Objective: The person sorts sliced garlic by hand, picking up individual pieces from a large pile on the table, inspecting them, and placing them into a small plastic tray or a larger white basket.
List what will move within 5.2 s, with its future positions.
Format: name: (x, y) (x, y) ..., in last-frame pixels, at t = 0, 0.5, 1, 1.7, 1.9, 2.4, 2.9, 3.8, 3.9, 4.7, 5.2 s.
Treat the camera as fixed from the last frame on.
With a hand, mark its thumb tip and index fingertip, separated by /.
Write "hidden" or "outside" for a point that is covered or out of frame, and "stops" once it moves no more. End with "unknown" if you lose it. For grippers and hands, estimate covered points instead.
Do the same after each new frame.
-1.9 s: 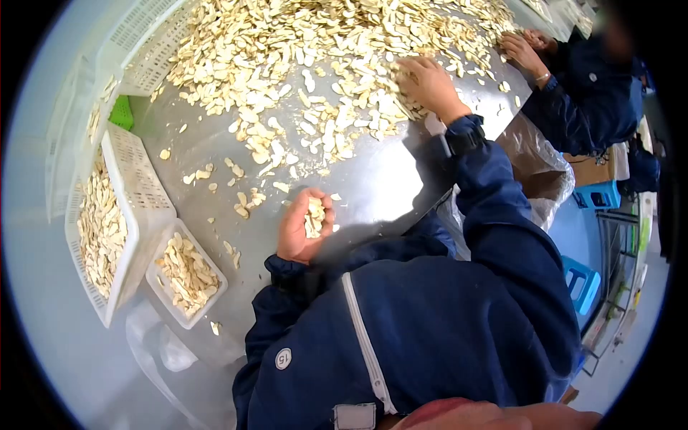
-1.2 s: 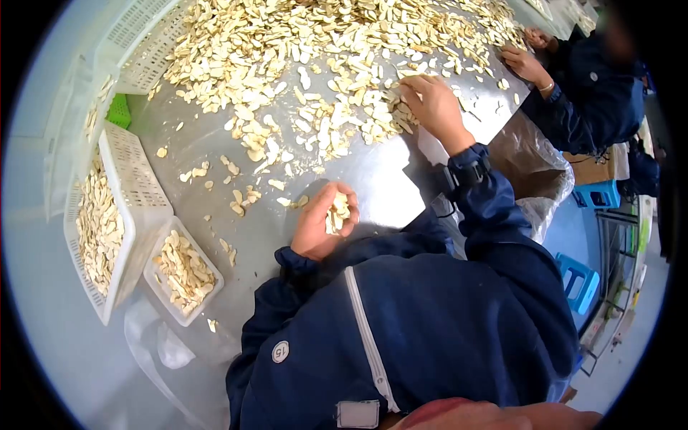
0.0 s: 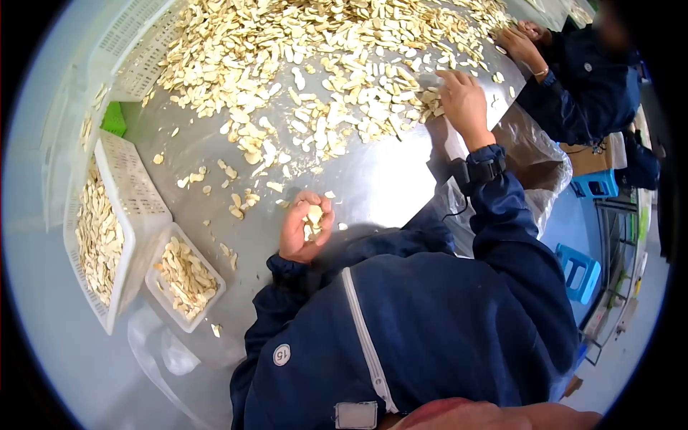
left hand: (303, 200)/(313, 202) (303, 197)/(316, 204) (301, 198)/(315, 202) (302, 196)/(315, 203) (304, 196)/(317, 202) (303, 196)/(317, 202) (303, 195)/(317, 201) (292, 192)/(315, 190) (296, 193)/(315, 197) (300, 193)/(317, 197) (303, 191)/(319, 198)
right hand: (441, 86)/(436, 76) (449, 89)/(446, 82) (413, 86)/(411, 71) (404, 96)/(406, 91) (406, 99)/(406, 94) (398, 106)/(391, 97) (423, 126)/(419, 114) (348, 160)/(337, 141) (369, 153)/(361, 138) (449, 110)/(446, 97) (449, 88)/(444, 74)

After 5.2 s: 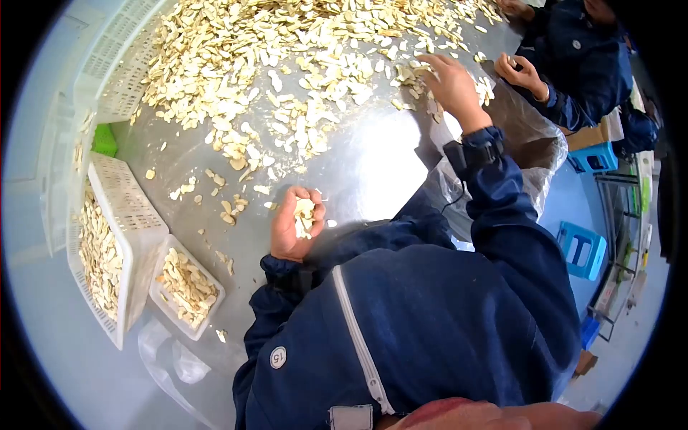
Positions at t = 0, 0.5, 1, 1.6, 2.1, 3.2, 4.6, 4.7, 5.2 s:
left hand: (287, 192)/(303, 197) (286, 192)/(303, 195) (279, 194)/(300, 194) (283, 193)/(299, 199) (276, 193)/(295, 195) stops
right hand: (427, 73)/(421, 59) (418, 56)/(414, 51) (324, 110)/(322, 110) (360, 97)/(353, 90) (283, 139)/(285, 129) (314, 111)/(314, 104) (359, 126)/(354, 119) (378, 120)/(370, 112) (399, 139)/(396, 126)

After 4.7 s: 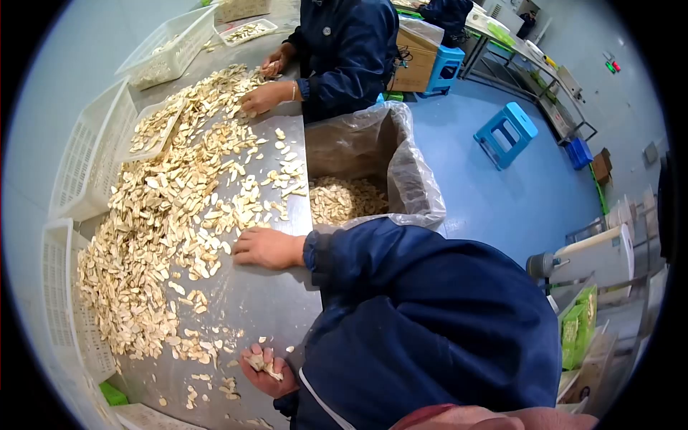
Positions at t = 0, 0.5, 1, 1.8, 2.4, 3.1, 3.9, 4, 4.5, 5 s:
long pale garlic slice: hidden hidden hidden hidden hidden (271, 210) (239, 284) (234, 293) (221, 424) hidden
left hand: (239, 360)/(245, 355) (238, 361)/(247, 355) (238, 360)/(248, 354) (238, 360)/(248, 353) (239, 359)/(249, 353) (239, 359)/(248, 355) (240, 361)/(249, 355) (243, 358)/(251, 354) (264, 364)/(258, 353) (243, 360)/(255, 350)
right hand: (248, 262)/(240, 261) (268, 263)/(259, 257) (273, 220)/(263, 212) (293, 174)/(288, 170) (285, 163)/(284, 163) (276, 203)/(269, 204) (240, 275)/(237, 273) (238, 282)/(234, 281) (215, 415)/(209, 414) (245, 297)/(228, 294)

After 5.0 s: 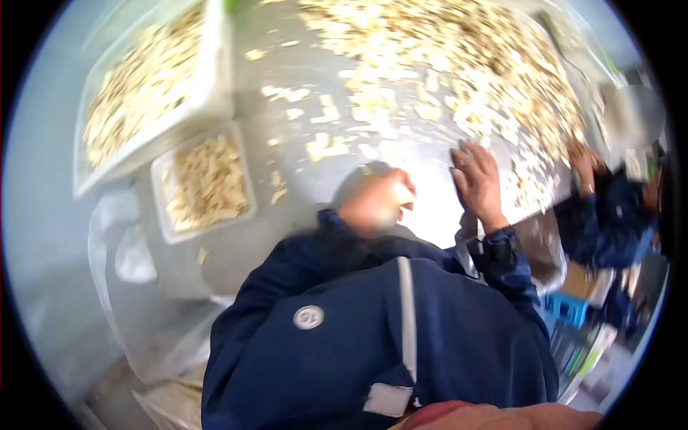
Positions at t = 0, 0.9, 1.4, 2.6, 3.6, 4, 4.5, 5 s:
right hand: (458, 171)/(460, 152) (473, 131)/(473, 114) (454, 122)/(454, 109) (370, 154)/(359, 132) (356, 87)/(353, 67) (481, 143)/(476, 129) (487, 133)/(481, 132) (458, 121)/(445, 124)

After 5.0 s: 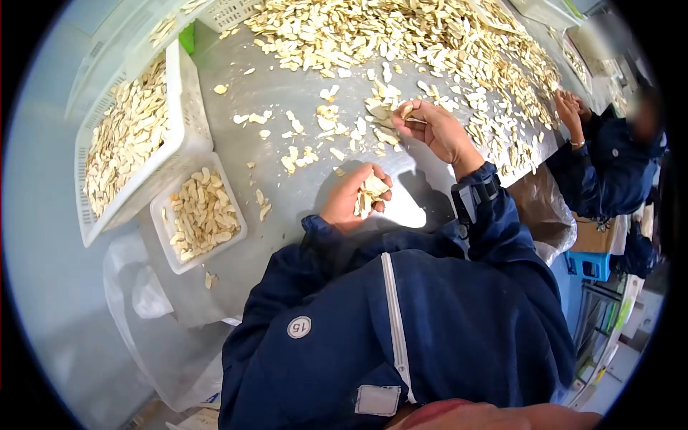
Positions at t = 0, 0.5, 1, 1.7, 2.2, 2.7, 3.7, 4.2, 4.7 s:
left hand: (364, 164)/(379, 176) (364, 166)/(380, 177) (371, 179)/(386, 186) (362, 167)/(378, 181) stops
right hand: (414, 103)/(402, 109) (390, 117)/(381, 110) (369, 157)/(367, 149) (381, 160)/(372, 141) (414, 114)/(406, 104) (388, 104)/(389, 99) (462, 125)/(462, 108) (473, 148)/(474, 138) (504, 149)/(506, 141)

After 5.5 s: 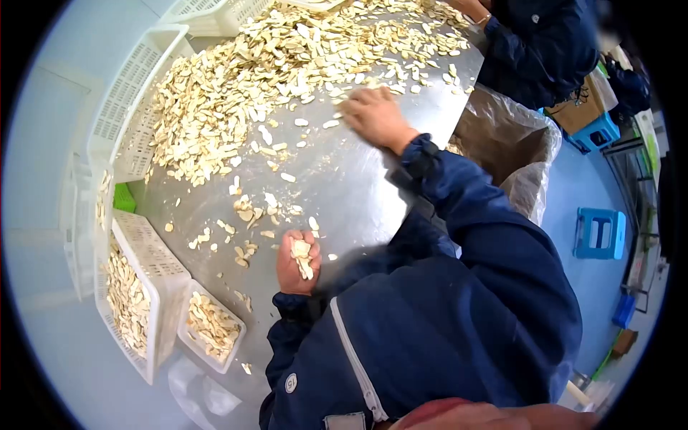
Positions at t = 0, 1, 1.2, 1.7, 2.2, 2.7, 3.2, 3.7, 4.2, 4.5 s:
right hand: (346, 118)/(344, 107) (345, 87)/(348, 87) (303, 112)/(303, 107) (232, 201)/(215, 190) (350, 47)/(356, 29) (329, 113)/(321, 95) (330, 170)/(318, 143) (324, 162)/(310, 158) (309, 169)/(307, 162) (311, 172)/(307, 167)

